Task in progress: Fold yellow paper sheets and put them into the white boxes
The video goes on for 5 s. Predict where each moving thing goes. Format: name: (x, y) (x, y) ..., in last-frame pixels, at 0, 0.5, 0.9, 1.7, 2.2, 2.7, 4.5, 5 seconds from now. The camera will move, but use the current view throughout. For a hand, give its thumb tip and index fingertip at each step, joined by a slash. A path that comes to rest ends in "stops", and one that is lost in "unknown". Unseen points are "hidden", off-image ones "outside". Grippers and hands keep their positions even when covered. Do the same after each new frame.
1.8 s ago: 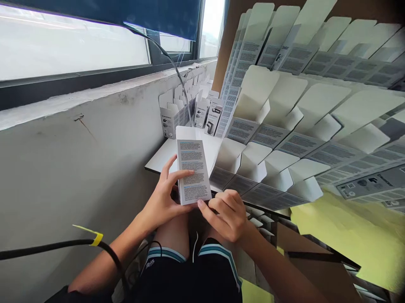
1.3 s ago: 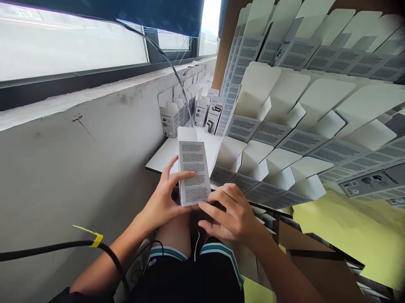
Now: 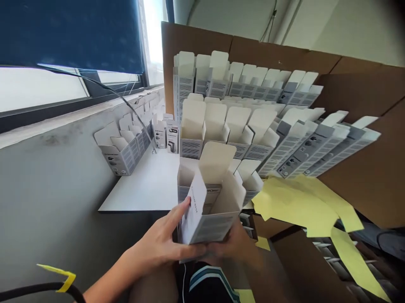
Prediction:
white printed box: (211, 205) (209, 161) (197, 158) (192, 159) (193, 153) stops
yellow paper sheet: (292, 202) (292, 202) (292, 202) (292, 202) (292, 202) (292, 202) hidden (216, 295)
left hand: (192, 247)/(199, 225) (183, 181)/(169, 164) (183, 182)/(180, 167) (187, 191)/(183, 173) (187, 185)/(181, 170) (139, 164)/(125, 151) (198, 279)/(215, 255) (180, 265)/(197, 252)
right hand: (204, 248)/(205, 209) (198, 184)/(203, 164) (195, 180)/(205, 158) (199, 182)/(209, 156) (248, 222)/(253, 214) (276, 226)/(281, 214) unknown

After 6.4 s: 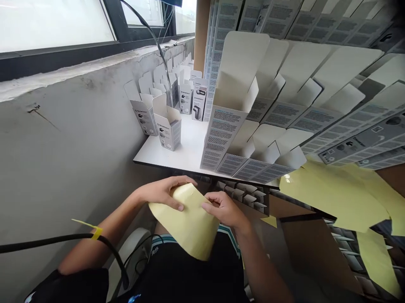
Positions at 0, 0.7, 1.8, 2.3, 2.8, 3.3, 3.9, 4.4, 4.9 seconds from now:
white printed box: (168, 127) (168, 127) (168, 127) (168, 127) (168, 127) (168, 127) (168, 129) (163, 145) (161, 151)
yellow paper sheet: (189, 219) (199, 206) hidden (323, 188) (318, 191) stops
left hand: (184, 210)/(195, 187) (198, 204)/(197, 204) (187, 193)/(187, 197) (191, 196)/(190, 201) (191, 192)/(189, 199) (194, 201)/(196, 203) (175, 147)/(155, 130) (165, 175)/(164, 157) (173, 190)/(164, 166)
right hand: (202, 205)/(204, 210) (203, 206)/(214, 215) unknown

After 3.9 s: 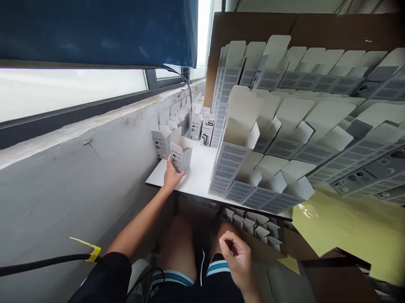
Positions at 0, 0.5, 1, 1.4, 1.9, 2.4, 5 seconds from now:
white printed box: (181, 154) (181, 171) (181, 176) (187, 177) (188, 177) (189, 175) (271, 219)
left hand: (186, 170)/(170, 154) (179, 197)/(179, 180) (187, 213)/(181, 190) (193, 212)/(187, 188) (193, 211)/(188, 188) (194, 210)/(188, 185) (219, 260)/(220, 228)
right hand: (221, 239)/(220, 246) (213, 234)/(212, 238) (208, 219)/(205, 222) (205, 211)/(204, 215) (201, 213)/(201, 217) (201, 213)/(201, 215) (244, 251)/(247, 224)

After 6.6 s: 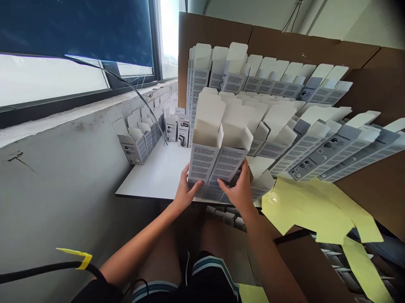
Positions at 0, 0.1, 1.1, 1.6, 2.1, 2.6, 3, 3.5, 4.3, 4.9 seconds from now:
white printed box: (132, 146) (132, 146) (135, 145) (164, 160) stops
yellow paper sheet: (299, 206) (299, 206) (299, 206) (299, 206) (305, 206) (267, 252) (191, 264) (178, 255) (186, 248) (174, 283)
left hand: (200, 181)/(192, 164) (200, 181)/(191, 165) (135, 145)/(130, 139) (159, 162)/(155, 158) (189, 220)/(189, 220) (233, 239)/(228, 244) (196, 236)/(197, 221) (174, 240)/(177, 227) (177, 249)/(177, 246) (184, 259)/(186, 234)
right hand: (219, 178)/(243, 156) (220, 179)/(243, 158) (255, 230)/(264, 222) (270, 221)/(275, 204) (287, 237)/(281, 226) (233, 262)/(229, 249) (198, 245)/(205, 252) (194, 246)/(196, 257) (206, 235)/(208, 229) (187, 254)/(190, 256)

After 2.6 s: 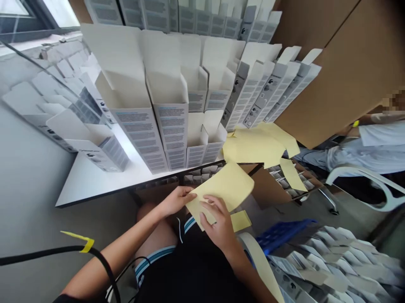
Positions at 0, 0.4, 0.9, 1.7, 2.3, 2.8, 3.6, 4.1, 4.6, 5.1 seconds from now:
yellow paper sheet: (221, 192) (156, 233) (143, 232) (155, 220) (145, 256) (130, 265) (136, 228) (137, 226) (150, 215) (154, 216)
left hand: (200, 194)/(199, 199) (162, 208)/(163, 194) (140, 221)/(144, 208) (148, 227)/(150, 223) (156, 231)/(155, 210) (147, 234)/(156, 221) (129, 225)/(133, 215) (130, 219)/(114, 204) (155, 235)/(150, 233) (157, 228)/(157, 228)
right hand: (204, 211)/(199, 203) (169, 213)/(179, 215) (165, 216)/(172, 223) (176, 201)/(179, 196) (161, 225)/(165, 225) (160, 232)/(161, 231) (166, 230)/(161, 229) (156, 229)/(153, 229) (158, 231)/(162, 243) (161, 227)/(165, 238)

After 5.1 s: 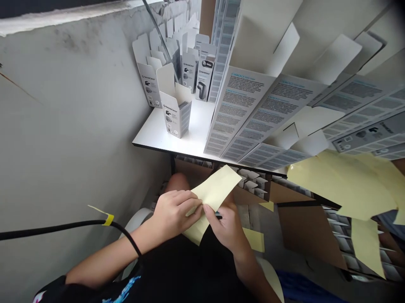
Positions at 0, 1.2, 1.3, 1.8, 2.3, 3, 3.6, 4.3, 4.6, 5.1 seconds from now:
white printed box: (176, 108) (176, 108) (176, 108) (176, 108) (176, 108) (176, 108) (174, 109) (166, 127) (171, 126) (177, 127)
yellow paper sheet: (211, 195) (254, 204) (331, 212) (324, 175) (326, 175) (334, 179) stops
left hand: (202, 205)/(201, 205) (188, 188)/(188, 194) (186, 183)/(187, 189) (193, 180)/(190, 186) (195, 178)/(192, 185) (207, 188)/(208, 190) (180, 131)/(160, 110) (180, 174)/(169, 143) (187, 173)/(176, 141) (190, 172)/(180, 142)
right hand: (205, 206)/(203, 216) (278, 219)/(275, 218) (362, 228)/(354, 221) (350, 165)/(355, 172) (338, 163)/(351, 164) (215, 192)/(212, 194) (219, 194)/(218, 199) (203, 175)/(200, 177) (201, 167)/(197, 171) (199, 173)/(198, 175)

